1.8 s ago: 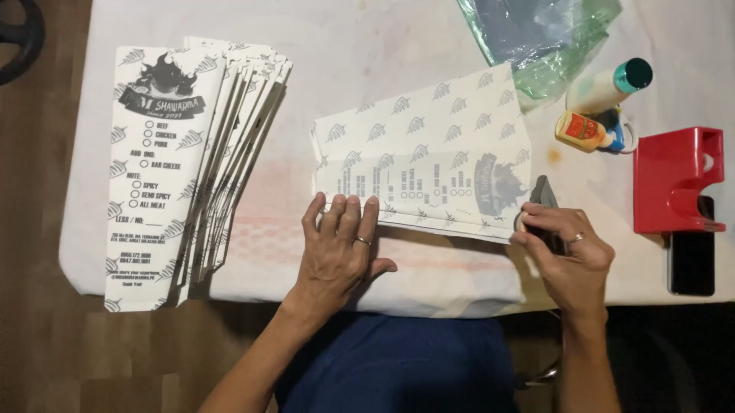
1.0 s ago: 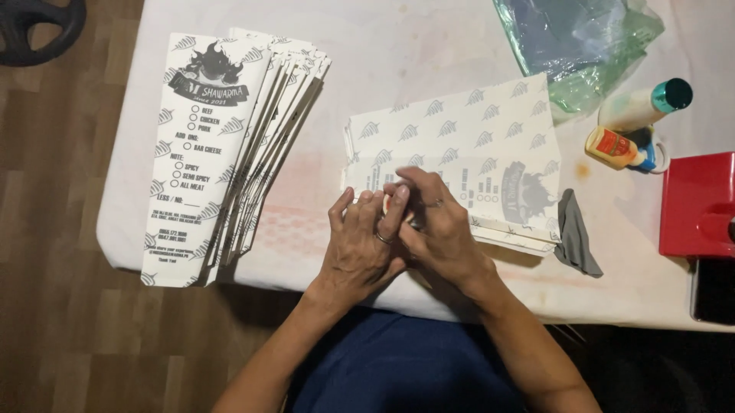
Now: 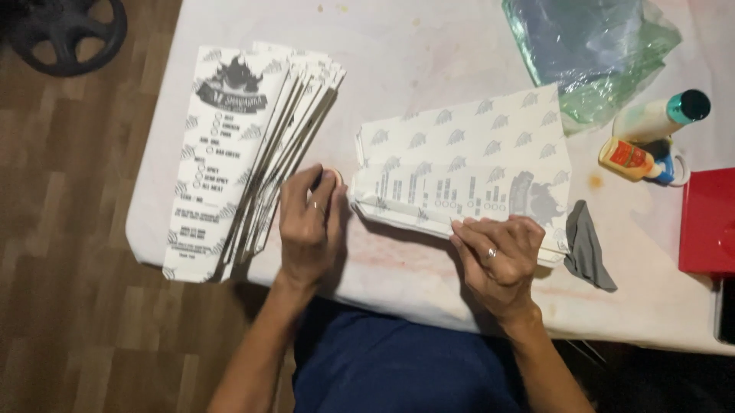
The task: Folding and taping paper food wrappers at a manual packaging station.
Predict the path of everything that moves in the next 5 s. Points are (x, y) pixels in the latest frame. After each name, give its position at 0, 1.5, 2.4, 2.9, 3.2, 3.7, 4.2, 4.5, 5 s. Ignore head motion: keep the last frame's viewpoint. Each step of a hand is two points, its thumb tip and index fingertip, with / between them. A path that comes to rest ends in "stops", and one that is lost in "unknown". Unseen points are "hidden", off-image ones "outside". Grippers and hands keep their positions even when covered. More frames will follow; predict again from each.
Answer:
printed white paper shawarma wrapper: (462, 176) (469, 167) (465, 181) (468, 192) (468, 192) (474, 195) (475, 196) (474, 200) (474, 203)
left hand: (345, 186)/(332, 173) (458, 252)/(449, 211) (459, 244)/(449, 203) (456, 240)/(444, 206) (402, 187)/(409, 184) (402, 189)/(407, 188) (411, 193)/(416, 191) (425, 201)/(422, 200) (418, 191)/(430, 195)
right hand: (451, 231)/(454, 229) (457, 211)/(457, 215) (474, 160)/(479, 167) (455, 204)/(459, 206) (456, 205)/(460, 205) (508, 225)/(508, 226) (523, 225)/(527, 220) (530, 243)/(526, 237) (544, 255)/(544, 241)

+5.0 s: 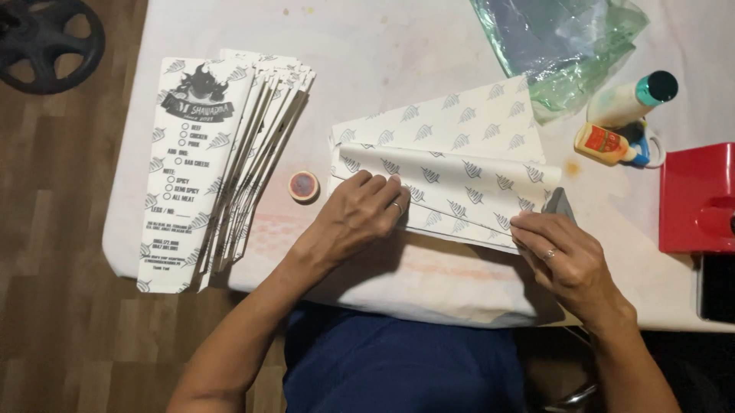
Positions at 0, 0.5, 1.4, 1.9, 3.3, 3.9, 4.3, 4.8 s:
small round cream and red cap: (303, 186) (303, 186) hidden hidden hidden (533, 162) (555, 173) (581, 185)
printed white paper shawarma wrapper: (443, 196) (435, 193) (417, 185) (430, 189) (434, 185) (440, 192) stops
left hand: (387, 188)/(400, 190) (407, 219)/(415, 193) (421, 235)/(425, 228) (426, 232)/(435, 222) (431, 233)/(450, 202) (399, 231)/(451, 203) (430, 236)/(442, 217) (422, 216)/(437, 194)
right hand: (516, 243)/(515, 229) (503, 243)/(498, 230) (392, 172)/(367, 163) (328, 160)/(317, 149) (416, 164)/(408, 155) (529, 176)/(526, 158) (340, 159)/(337, 158) (571, 175)/(576, 160)

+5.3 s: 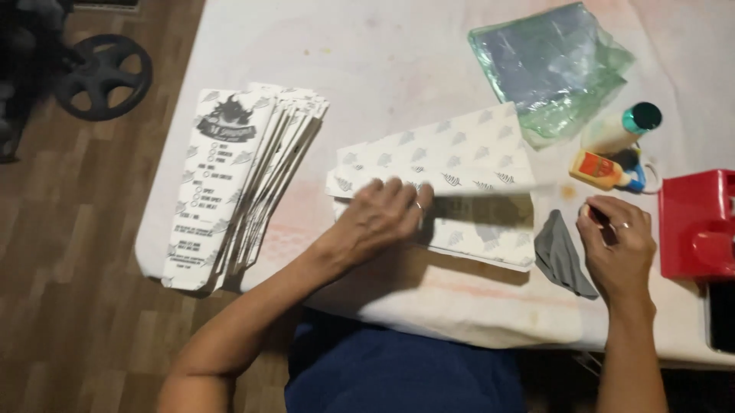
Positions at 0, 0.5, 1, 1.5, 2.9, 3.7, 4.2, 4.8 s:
printed white paper shawarma wrapper: (431, 186) (214, 182) (216, 174) (214, 183) stops
left hand: (410, 197)/(424, 185) (230, 194)/(196, 191) (252, 220)/(203, 190) (371, 227)/(366, 205) (377, 223)/(379, 220) stops
right hand: (584, 217)/(592, 201) (581, 216)/(599, 192) (458, 244)/(465, 234) (454, 248)/(459, 231) (428, 239)/(432, 235) (429, 233)/(434, 234) (427, 238)/(435, 234) (420, 237)/(431, 232)

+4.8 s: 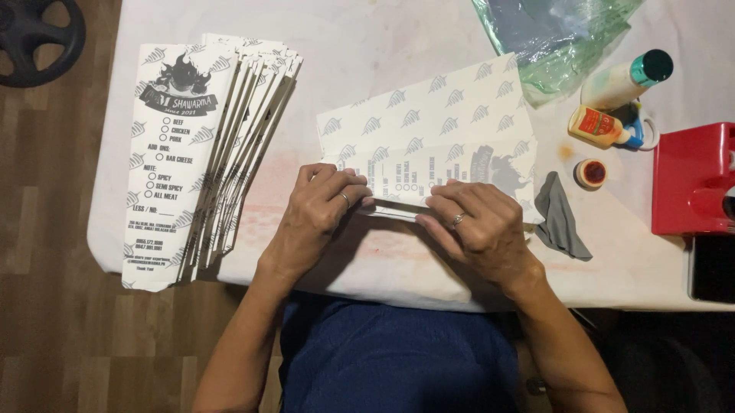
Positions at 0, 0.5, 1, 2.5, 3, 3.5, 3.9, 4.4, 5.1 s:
small round cream and red cap: (590, 174) (590, 174) (590, 174) (590, 174) (590, 174) (590, 174) (590, 174) (590, 174) (562, 200)
left hand: (372, 195)/(369, 193) (376, 196)/(372, 196) (340, 198)/(337, 198) (371, 202)/(374, 193) (401, 239)/(403, 195) (405, 262)/(421, 204) (404, 258)/(422, 203) (402, 255)/(420, 204) (406, 249)/(421, 203)
right hand: (417, 212)/(429, 205) (388, 207)/(394, 206) (381, 205)/(389, 205) (405, 200)/(416, 197) (430, 199)/(434, 191) (452, 201)/(468, 201) (462, 198)/(481, 204) (509, 198)/(525, 208) (484, 209)/(483, 199)

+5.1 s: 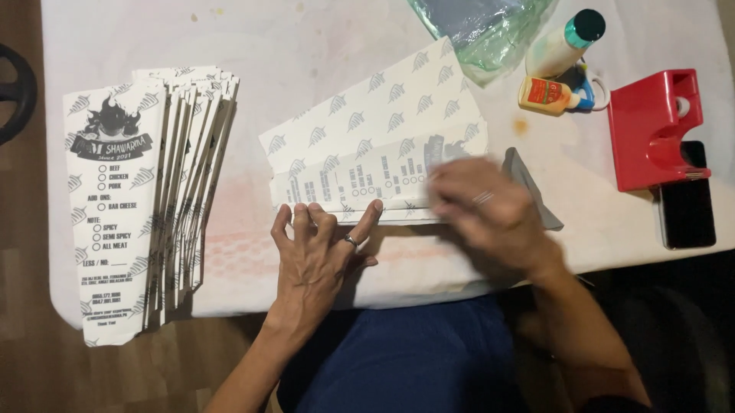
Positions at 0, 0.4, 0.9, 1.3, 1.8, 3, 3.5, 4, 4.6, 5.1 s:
small round cream and red cap: (517, 177) (499, 200) (508, 201) (344, 221) (319, 206) hidden (247, 216) stops
printed white paper shawarma wrapper: (381, 143) (381, 145) (380, 146) (372, 151) (372, 151) (377, 152) (378, 153) (377, 149) (377, 149) (378, 167)
left hand: (374, 253)/(376, 207) (371, 248)/(374, 207) (369, 243)/(375, 205) (374, 251)/(332, 192) (367, 247)/(328, 193) (368, 216)/(357, 203) (256, 221)/(236, 199) (371, 238)/(370, 221) (390, 230)/(368, 193) (388, 228)/(370, 194)
right hand: (436, 202)/(432, 193) (490, 215)/(499, 197) (495, 215)/(507, 199) (331, 230)/(325, 202) (319, 218)/(306, 167) (402, 226)/(399, 207) (396, 220)/(396, 209) (390, 202)/(396, 203) (364, 71)/(363, 63) (374, 176)/(378, 172)

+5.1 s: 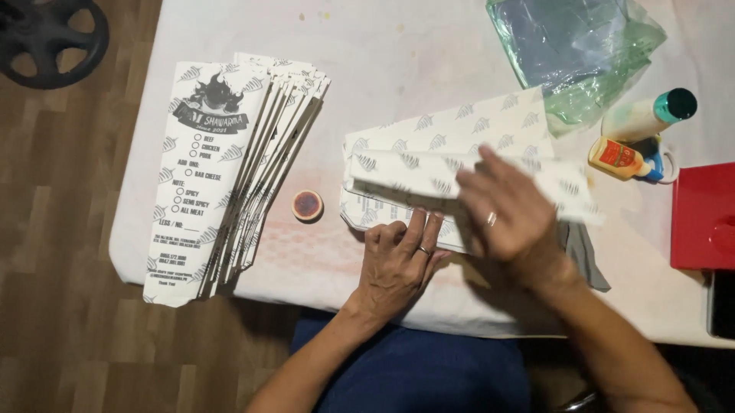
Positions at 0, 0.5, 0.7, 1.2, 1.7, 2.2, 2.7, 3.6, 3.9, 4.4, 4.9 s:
printed white paper shawarma wrapper: (457, 190) (451, 197) (454, 198) (455, 203) (459, 205) (460, 207) (457, 207) (465, 206) (459, 208) (459, 206) (450, 204)
left hand: (451, 251)/(441, 214) (409, 225)/(410, 206) (390, 199)/(396, 192) (392, 202)/(397, 197) (395, 203)/(402, 201) (422, 214)/(417, 213) (422, 219)/(424, 215) (438, 250)/(435, 234) (429, 249)/(433, 215) (450, 262)/(448, 232) (439, 245)/(458, 213)
right hand: (455, 198)/(458, 195) (438, 212)/(441, 212) (443, 212)/(443, 213) (487, 228)/(487, 228) (506, 235)/(508, 236) (504, 239)/(507, 237) (518, 247)/(514, 245) (325, 215)/(300, 201) (329, 199)/(324, 192) (371, 168)/(363, 160) (526, 197)/(522, 168)

